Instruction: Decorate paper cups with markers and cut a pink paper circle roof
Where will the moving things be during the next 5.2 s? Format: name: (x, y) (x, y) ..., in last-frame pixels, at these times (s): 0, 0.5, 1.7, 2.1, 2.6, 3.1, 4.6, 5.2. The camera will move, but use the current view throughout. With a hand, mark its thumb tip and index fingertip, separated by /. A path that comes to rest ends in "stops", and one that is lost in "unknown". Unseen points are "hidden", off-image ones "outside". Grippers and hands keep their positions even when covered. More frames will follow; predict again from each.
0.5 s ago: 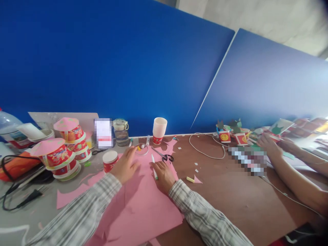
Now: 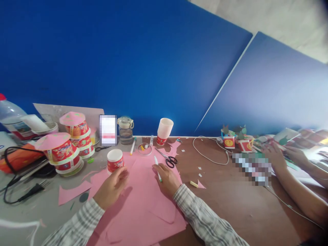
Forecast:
white marker pen: (158, 169) (161, 170) (168, 165) (172, 160) (163, 159) (148, 142) (147, 173) (139, 193)
yellow marker cap: (146, 146) (146, 146) (146, 146) (146, 146) (146, 146) (142, 147) (126, 176) (127, 175)
pink paper sheet: (143, 202) (143, 202) (143, 198) (142, 195) (151, 196) (146, 198) (133, 204) (133, 204)
left hand: (128, 179)/(129, 169) (128, 179)/(125, 164) (131, 181)/(135, 175) (131, 181)/(133, 175) (138, 198)/(144, 187) (136, 196)/(142, 180) (126, 178)/(126, 174) (126, 176)/(127, 170)
right hand: (156, 176)/(151, 167) (161, 173)/(155, 166) (165, 168)/(164, 159) (168, 164)/(166, 158) (159, 171)/(158, 161) (147, 151)/(145, 148) (144, 186)/(144, 181) (140, 207)/(137, 205)

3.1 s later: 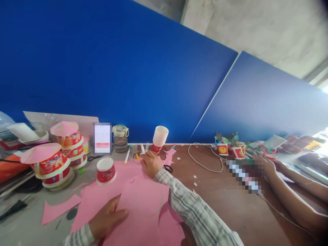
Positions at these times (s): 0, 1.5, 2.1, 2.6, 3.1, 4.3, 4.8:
white marker pen: (143, 151) (141, 185) (132, 207) (135, 204) (150, 171) (155, 165) (155, 165)
yellow marker cap: (137, 156) (119, 189) (121, 188) (127, 191) (148, 161) (148, 157) (148, 157)
pink paper sheet: (139, 213) (126, 223) (126, 223) (126, 223) (126, 223) (121, 224) (120, 217)
left hand: (130, 211)/(137, 192) (119, 191)/(120, 186) (120, 189)/(121, 182) (126, 198)/(128, 183) (121, 194)/(124, 185) (120, 192)/(117, 175) (120, 191)/(123, 184)
right hand: (142, 160)/(141, 157) (138, 200)/(138, 194) (133, 224)/(130, 222) (136, 220)/(133, 218) (148, 183)/(143, 177) (153, 181)/(145, 177) (169, 167)/(165, 164)

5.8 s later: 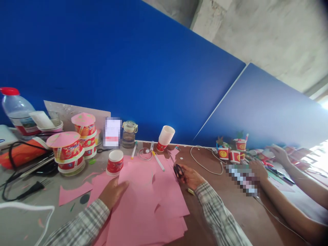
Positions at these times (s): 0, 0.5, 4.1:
pink paper sheet: (134, 204) (137, 200) (141, 196)
black-handled scissors: (176, 168) (162, 177) (159, 184)
left hand: (130, 181)/(133, 174) (128, 179)/(131, 174) (131, 183)/(130, 186)
right hand: (176, 166)/(175, 166) (160, 185)/(157, 178) (157, 189)/(153, 189)

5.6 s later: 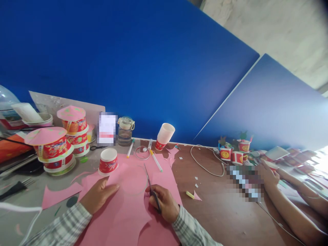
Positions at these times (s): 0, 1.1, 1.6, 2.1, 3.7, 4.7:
black-handled scissors: (152, 190) (151, 193) (153, 192) (152, 193) (151, 193) (149, 196)
right hand: (148, 199)/(147, 194) (149, 201)/(147, 196) (152, 199)/(147, 194) (151, 201)/(147, 198) (151, 203)/(147, 198) (150, 209)/(145, 203)

